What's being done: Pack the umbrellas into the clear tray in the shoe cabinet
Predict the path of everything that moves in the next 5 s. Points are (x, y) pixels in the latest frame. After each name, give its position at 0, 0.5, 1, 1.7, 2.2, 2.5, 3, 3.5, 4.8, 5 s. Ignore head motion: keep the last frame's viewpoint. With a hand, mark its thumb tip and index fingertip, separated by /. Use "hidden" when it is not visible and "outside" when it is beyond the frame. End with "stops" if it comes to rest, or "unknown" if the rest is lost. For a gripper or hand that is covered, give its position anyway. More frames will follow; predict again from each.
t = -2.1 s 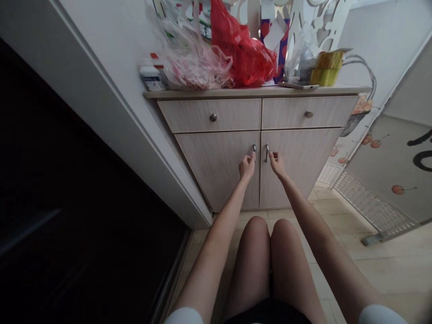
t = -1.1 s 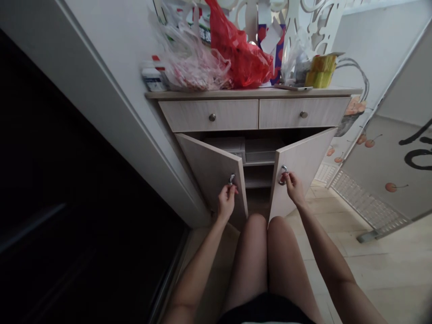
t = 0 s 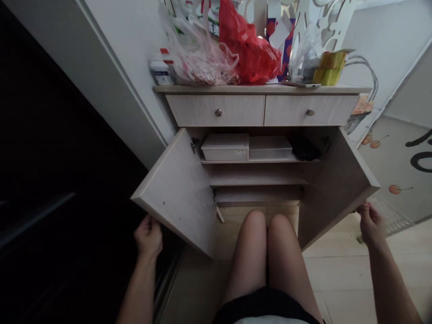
light wood cabinet door: (182, 193) (167, 194) (157, 188) stops
clear plastic tray: (270, 148) (270, 148) (270, 148) (270, 147) (274, 153) (275, 180) (272, 201) stops
left hand: (158, 213)/(159, 215) (143, 210)/(133, 220) (176, 201)/(169, 196) (253, 150)/(255, 154) (253, 159)/(255, 162) (246, 190)/(253, 191) (245, 214)/(246, 214) (244, 202)/(243, 194) stops

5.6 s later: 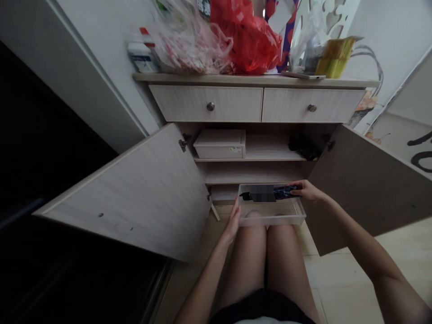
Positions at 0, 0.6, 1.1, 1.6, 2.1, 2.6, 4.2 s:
black patterned folded umbrella: (302, 148) (302, 148) (302, 148) (299, 146) (292, 156) (270, 193) (267, 197)
right hand: (288, 195)/(286, 190) (288, 196)/(282, 191) (301, 158)/(304, 153) (304, 158)/(308, 154) (301, 164)/(303, 166) (291, 196)/(288, 191) (307, 156)/(313, 148)

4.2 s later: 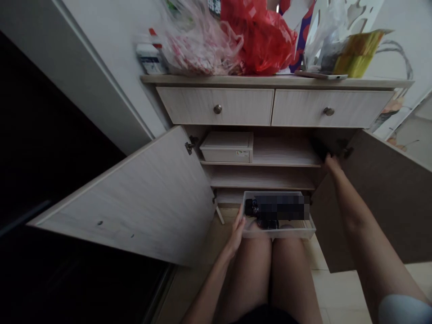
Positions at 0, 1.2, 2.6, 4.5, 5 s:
white plastic drawer case: (227, 147) (227, 147) (227, 147) hidden (240, 151)
dark blue folded umbrella: (321, 149) (305, 156) (273, 228) (309, 212) (309, 212)
right hand: (319, 162)/(326, 153) (314, 158)/(316, 161) (303, 225)/(299, 223) (309, 210)/(301, 207) (309, 210)/(301, 207)

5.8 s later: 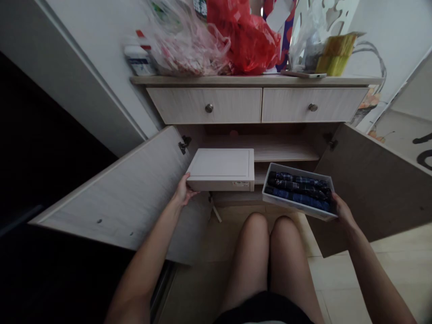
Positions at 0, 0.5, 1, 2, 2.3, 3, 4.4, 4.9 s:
clear plastic tray: (300, 191) (296, 184) (289, 184) hidden hidden hidden hidden hidden
white plastic drawer case: (221, 169) (231, 175) (243, 182) (263, 168) (262, 155) (260, 149) (259, 140) (259, 138)
left hand: (189, 175)/(195, 174) (197, 181)/(202, 180) (208, 188)/(214, 188) (233, 174)/(237, 174) (235, 157)/(239, 159) (238, 150)/(235, 153) (253, 154)/(247, 142) (251, 149)/(247, 138)
right hand: (330, 192)/(323, 191) (323, 181)/(318, 179) (304, 178)/(299, 177) (294, 156)/(280, 163) (291, 140)/(279, 144) (297, 136)/(291, 139) (267, 151)/(270, 140) (265, 145)/(268, 136)

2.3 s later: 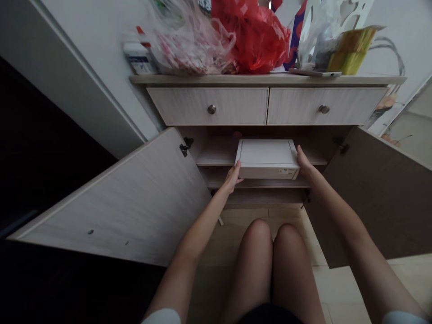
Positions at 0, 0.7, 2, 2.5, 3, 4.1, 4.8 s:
light wood cabinet door: (134, 202) (134, 202) (134, 202) (134, 202) (134, 202) (134, 202) (159, 200)
light wood cabinet door: (380, 198) (380, 198) (380, 198) (380, 198) (380, 198) (380, 198) (358, 193)
white plastic drawer case: (267, 159) (266, 153) (264, 143) stops
left hand: (239, 161)/(243, 163) (242, 153)/(239, 156) (257, 157)/(252, 145) (255, 152)/(251, 140) (255, 150)/(251, 138) unknown
right hand: (298, 144)/(285, 147) (305, 139)/(297, 142) (273, 154)/(275, 143) (270, 148)/(274, 138) unknown

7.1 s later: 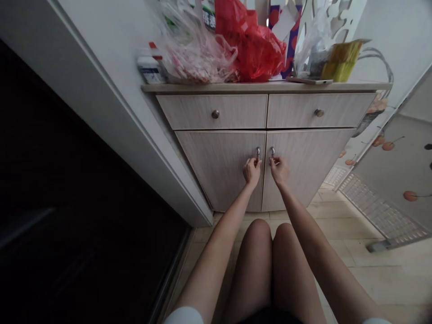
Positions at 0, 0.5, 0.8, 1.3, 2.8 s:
left hand: (259, 161)/(259, 162) (259, 158)/(259, 160) (260, 158)/(259, 159) (256, 160)/(251, 153) (258, 162)/(261, 162)
right hand: (272, 158)/(273, 161) (270, 155)/(271, 158) (270, 154)/(271, 157) (275, 158)/(279, 149) (272, 158)/(270, 159)

